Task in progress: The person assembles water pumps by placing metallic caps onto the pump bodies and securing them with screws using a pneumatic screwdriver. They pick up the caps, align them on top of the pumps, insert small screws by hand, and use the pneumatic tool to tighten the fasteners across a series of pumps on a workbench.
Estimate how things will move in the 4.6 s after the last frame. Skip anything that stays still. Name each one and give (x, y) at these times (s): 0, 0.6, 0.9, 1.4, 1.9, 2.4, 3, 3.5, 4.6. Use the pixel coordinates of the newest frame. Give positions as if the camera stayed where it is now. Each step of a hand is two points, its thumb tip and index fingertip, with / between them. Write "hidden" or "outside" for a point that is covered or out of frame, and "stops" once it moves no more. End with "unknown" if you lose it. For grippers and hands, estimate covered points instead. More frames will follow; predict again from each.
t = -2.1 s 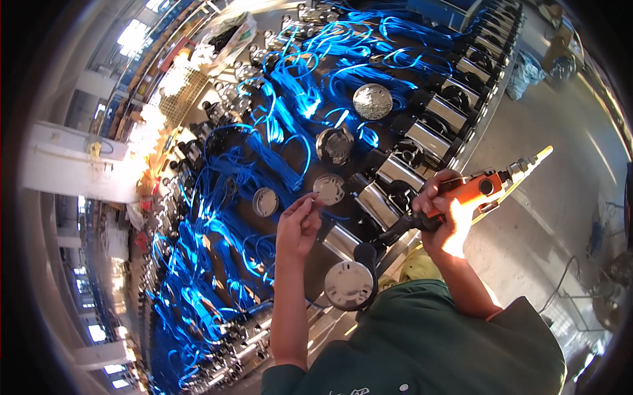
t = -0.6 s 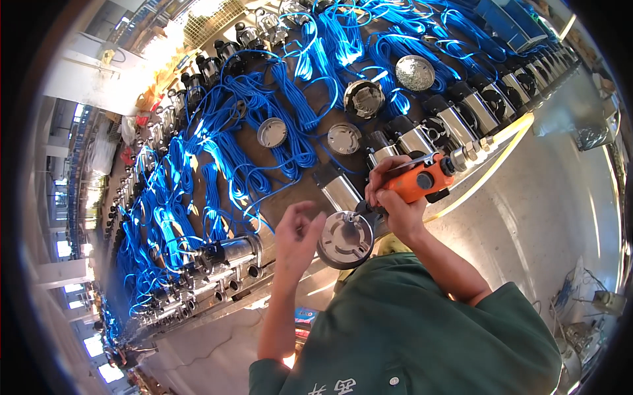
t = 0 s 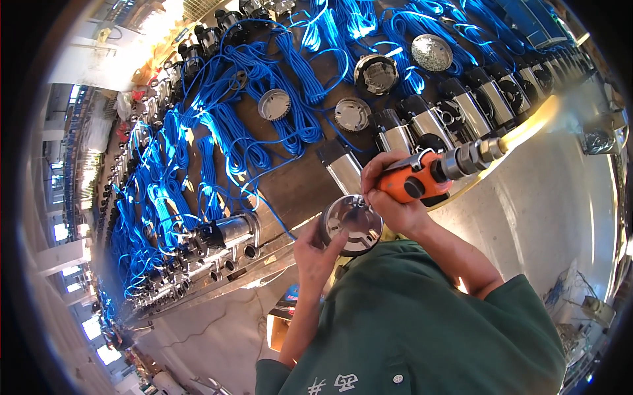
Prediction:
orange pneumatic screwdriver: (413, 180) (437, 189) (419, 217) (413, 219) (420, 211) (389, 214) (403, 222) (433, 220) (428, 232)
left hand: (345, 235)/(330, 216) (299, 246)/(298, 231) (300, 244)/(309, 234) (304, 238)/(316, 239) (317, 228)/(329, 229) (304, 240)/(303, 223) (307, 231)/(321, 233) (322, 227)/(336, 231) (373, 247)/(346, 207)
right hand: (372, 191)/(374, 172) (382, 200)/(388, 163) (368, 229)/(379, 194) (370, 234)/(366, 192) (371, 222)/(375, 191) (349, 225)/(343, 201) (360, 232)/(353, 194) (391, 230)/(388, 188) (385, 239)/(377, 219)

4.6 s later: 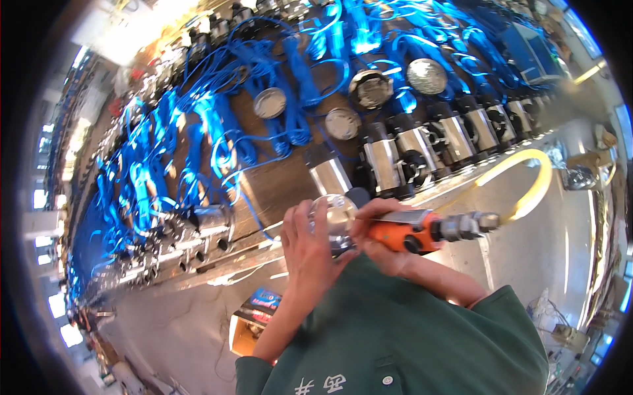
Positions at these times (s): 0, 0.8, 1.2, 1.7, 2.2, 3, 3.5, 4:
orange pneumatic screwdriver: (404, 232) (440, 136) stops
steel water pump with metal cap: (334, 223) (301, 203) (262, 192) (247, 208) (232, 206) stops
steel water pump with black housing: (327, 172) (327, 172) (327, 172) (327, 172) (313, 195) (372, 222) (362, 220) (367, 217)
round black pump cover: hidden hidden hidden hidden hidden (357, 170) (355, 169) (345, 211)
left hand: (348, 248)/(327, 205) (322, 238)/(303, 193) (284, 282)/(261, 267) (275, 222)/(271, 223) (283, 216)/(290, 217) (310, 198)/(300, 200) (353, 171)/(352, 177) (358, 239)/(332, 211)
right hand: (362, 237)/(356, 215) (406, 154)/(398, 163) (262, 187)/(263, 179) (277, 225)/(267, 184) (321, 214)/(326, 205) (390, 186)/(388, 193) (394, 203)/(400, 182) (403, 191)/(404, 173)

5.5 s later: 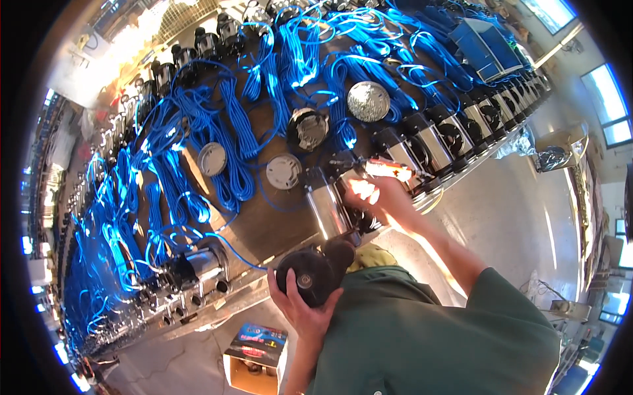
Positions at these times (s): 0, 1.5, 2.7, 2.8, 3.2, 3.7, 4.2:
orange pneumatic screwdriver: (388, 170) (388, 170) (394, 174) (401, 174) (444, 157) (440, 234) (408, 276)
handful of small screws: hidden (312, 198) (296, 204) (297, 208) hidden hidden hidden
left hand: (340, 290)/(289, 272) (292, 184)/(320, 179) (285, 193)/(296, 185) (285, 194)/(297, 190) (282, 227)/(295, 229) (268, 237)/(283, 234) (264, 256)/(272, 246)
right hand: (355, 193)/(352, 186) (369, 107)/(368, 104) (365, 154)/(362, 159) (377, 150)/(373, 156) (409, 147)/(413, 138) (373, 234)/(374, 196) (358, 268)/(361, 230)

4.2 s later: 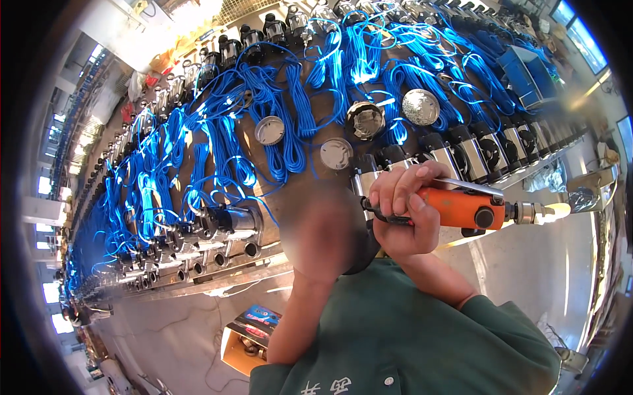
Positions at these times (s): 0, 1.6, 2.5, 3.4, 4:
orange pneumatic screwdriver: (457, 208) (386, 196) (379, 225) (364, 262) (371, 262)
left hand: (319, 204)/(327, 198) (323, 229)/(316, 232) (302, 266)/(306, 257) (304, 273)/(314, 261) (312, 269)/(328, 265)
right hand: (417, 199)/(423, 168) (355, 204)/(357, 184) (347, 227)/(349, 203) (340, 261)/(333, 238) (345, 263)/(338, 239)

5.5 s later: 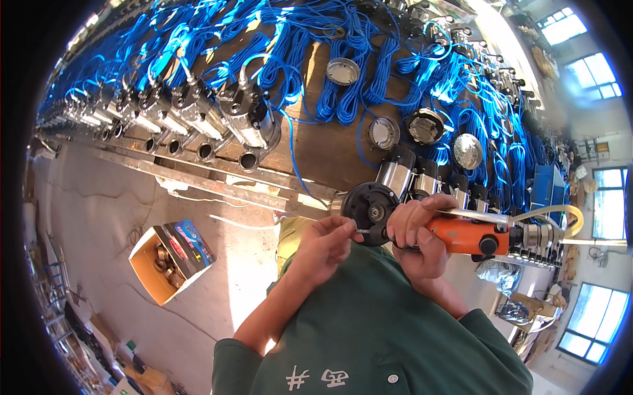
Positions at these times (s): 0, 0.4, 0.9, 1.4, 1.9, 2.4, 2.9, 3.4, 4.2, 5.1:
orange pneumatic screwdriver: (465, 236) (471, 239) (465, 236) (434, 211) (423, 210) (462, 216) (475, 222) (506, 236) (449, 241) (459, 220)
handful of small screws: (359, 231) (361, 225) (354, 223) (335, 210) (319, 199) (349, 206) (367, 198) (403, 201) hidden (373, 183)
left hand: (346, 223)/(349, 226) (346, 220)/(351, 226) (341, 210)/(349, 221) (334, 195)/(340, 197) (315, 194)/(323, 188) (343, 190)/(353, 191) (360, 184)/(373, 187) (399, 205)/(405, 203) (350, 185)/(352, 186) (373, 172)/(374, 178)
right hand: (421, 231)/(426, 200) (433, 233)/(439, 203) (425, 230)/(431, 200) (390, 204)/(400, 182) (376, 203)/(378, 187) (418, 204)/(428, 178) (431, 204)/(450, 184) (480, 222)/(487, 201) (417, 222)/(428, 212) (429, 209)/(440, 193)

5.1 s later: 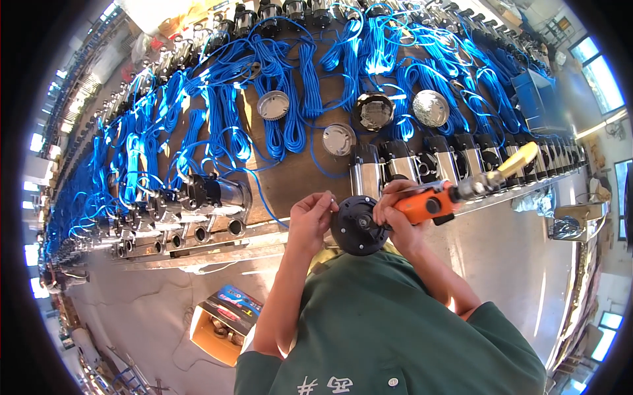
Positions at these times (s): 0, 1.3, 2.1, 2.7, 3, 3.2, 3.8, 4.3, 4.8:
orange pneumatic screwdriver: (423, 204) (431, 193) (410, 177) (465, 193) (484, 204) (495, 217) (455, 233) (439, 240) (471, 244)
handful of small screws: (332, 203) (340, 200) (304, 202) (355, 207) (374, 219) (385, 223) hidden hidden hidden
left hand: (326, 194)/(332, 198) (334, 191)/(344, 203) (300, 197)/(309, 193) (343, 208)/(354, 203) (361, 217)/(372, 218) (373, 219)/(384, 220) (375, 258)/(384, 234) (354, 232)/(357, 213) (270, 123)/(268, 115)
right hand: (386, 208)/(390, 187) (386, 187)/(395, 166) (369, 183)/(373, 160) (428, 189)/(431, 162) (457, 202)/(457, 178) (473, 214)/(470, 190) (423, 230)/(432, 212) (403, 235)/(410, 220) (435, 235)/(447, 222)

